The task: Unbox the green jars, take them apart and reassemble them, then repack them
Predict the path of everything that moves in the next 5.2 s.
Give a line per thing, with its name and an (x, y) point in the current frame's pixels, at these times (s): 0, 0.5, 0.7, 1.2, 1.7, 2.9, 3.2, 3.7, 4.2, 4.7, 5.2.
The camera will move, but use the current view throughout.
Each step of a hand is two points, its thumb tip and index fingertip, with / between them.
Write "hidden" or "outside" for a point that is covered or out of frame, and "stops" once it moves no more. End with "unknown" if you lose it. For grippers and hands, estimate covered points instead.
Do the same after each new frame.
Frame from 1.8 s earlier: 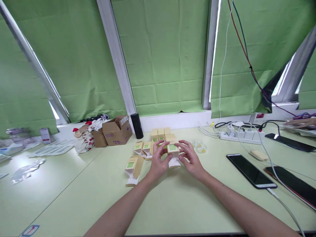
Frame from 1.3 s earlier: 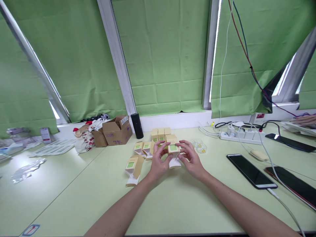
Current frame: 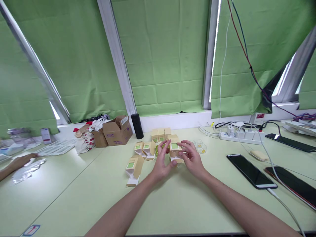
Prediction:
small tan carton with green label: (175, 151) (173, 149) (173, 149) (173, 149) (173, 149) (172, 148) (172, 147) (171, 144) (166, 144) (164, 146) (169, 155)
green jar with clear cover: hidden (174, 163) (174, 163) (174, 163) (174, 163) (174, 163) (174, 163) (174, 163) (174, 163) (173, 161) (182, 155)
left hand: (177, 161)/(170, 141) (172, 155)/(169, 142) (172, 154)/(170, 143) (171, 153)/(169, 144) (171, 152)/(169, 144) (174, 154)/(169, 145) (173, 153)/(169, 145) (173, 154)/(169, 142) (170, 150)/(166, 144) (165, 151)/(160, 143) (168, 161)/(167, 150)
right hand: (180, 152)/(178, 145) (181, 153)/(177, 145) (181, 154)/(176, 146) (180, 156)/(176, 147) (178, 157)/(176, 147) (178, 154)/(175, 148) (178, 154)/(175, 149) (175, 158)/(173, 147) (175, 164)/(171, 148) (177, 163)/(172, 154) (186, 159)/(183, 153)

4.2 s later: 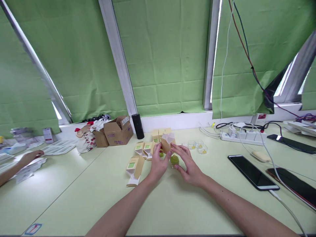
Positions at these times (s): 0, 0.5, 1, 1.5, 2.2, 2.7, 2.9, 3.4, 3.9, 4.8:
small tan carton with green label: (167, 144) (165, 146) (169, 156) (172, 160) (173, 161) (176, 162) (176, 163) (177, 165) (178, 165) (178, 167)
green jar with clear cover: (174, 161) (174, 162) (183, 156) (183, 156) (183, 156) (184, 156) (184, 154) (183, 143) (179, 147) (177, 158)
left hand: (171, 150)/(167, 144) (166, 151)/(161, 143) (169, 161)/(167, 150) (169, 158)/(166, 149) (167, 151)/(169, 150) (167, 160)/(170, 150) (167, 160)/(170, 150) (169, 161)/(172, 151) stops
right hand: (176, 165)/(171, 149) (178, 164)/(173, 154) (187, 160)/(184, 154) (187, 160)/(184, 154) (187, 160)/(184, 154) (188, 161)/(185, 155) (187, 157)/(185, 153) (186, 147)/(187, 140) (183, 152)/(182, 145) (182, 161)/(178, 155)

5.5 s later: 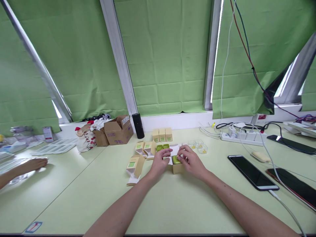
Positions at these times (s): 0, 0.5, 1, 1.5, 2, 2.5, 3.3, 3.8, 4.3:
left hand: (169, 161)/(172, 151) (170, 161)/(173, 151) (170, 160)/(172, 151) (170, 158)/(172, 151) (174, 155)/(170, 150) stops
right hand: (179, 156)/(178, 160) (178, 159)/(177, 162) (183, 153)/(179, 155) (185, 153)/(183, 149) (187, 157)/(183, 149) (186, 158)/(182, 150) (179, 155)/(180, 151) (178, 157)/(179, 152) (177, 157)/(179, 152)

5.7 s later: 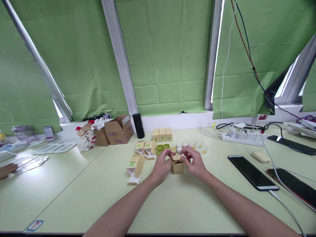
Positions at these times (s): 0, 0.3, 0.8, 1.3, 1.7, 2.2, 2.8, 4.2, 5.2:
left hand: (174, 157)/(174, 156) (171, 160)/(175, 157) (173, 162)/(174, 163) (173, 164)/(174, 166) (173, 165)/(174, 167) (173, 165)/(173, 167) (174, 164)/(172, 168) (167, 156)/(172, 154) (168, 160)/(170, 161)
right hand: (181, 157)/(181, 157) (182, 159)/(182, 159) (182, 161)/(183, 162) (183, 163)/(184, 164) (182, 163)/(185, 165) (182, 163)/(185, 165) (183, 164)/(185, 165) (183, 163)/(181, 153) (183, 156)/(181, 150)

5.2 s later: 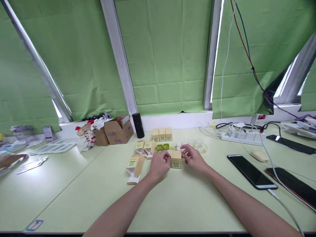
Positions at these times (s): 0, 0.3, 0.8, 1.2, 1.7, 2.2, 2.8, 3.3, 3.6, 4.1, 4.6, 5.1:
small tan carton with green label: (176, 160) (176, 160) (176, 160) (175, 159) (179, 132) (176, 137) (175, 136) (174, 134) (174, 134) (173, 134) (175, 132) (175, 132)
left hand: (168, 159)/(170, 161) (167, 158)/(169, 159) (167, 160)/(169, 160) (166, 159)/(168, 159) (166, 159)/(168, 159) (167, 159)/(169, 159) (168, 159)/(170, 160) (168, 160)/(170, 161) (169, 160)/(171, 161) (169, 160)/(171, 161) (167, 158)/(169, 159) (157, 153)/(158, 155)
right hand: (182, 155)/(181, 150) (185, 159)/(183, 157) (188, 159)/(182, 150) (180, 163)/(178, 156) (182, 133)/(180, 128) (179, 137)/(178, 133) (180, 141)/(175, 139) (178, 140)/(173, 137) (176, 140)/(171, 135) (175, 139)/(170, 133) (179, 143)/(176, 143) (178, 166)/(176, 166)

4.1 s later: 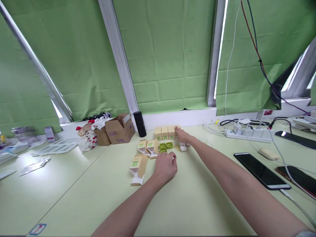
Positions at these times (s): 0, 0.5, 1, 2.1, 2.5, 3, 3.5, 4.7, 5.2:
green square jar shell: hidden hidden (164, 152) (179, 156) (180, 154) (181, 153) (182, 152) stops
left hand: (174, 159)/(175, 160) (171, 157)/(173, 158) (160, 153)/(162, 154) (171, 162)/(176, 164) (173, 158)/(175, 152) (176, 159)/(178, 150) (177, 157)/(178, 149) (177, 151)/(176, 150) (176, 150)/(177, 157)
right hand: (178, 138)/(174, 131) (183, 142)/(180, 141) (183, 165)/(181, 166) (183, 162)/(179, 153) (183, 159)/(182, 152) (184, 159)/(182, 150) (185, 157)/(183, 147) stops

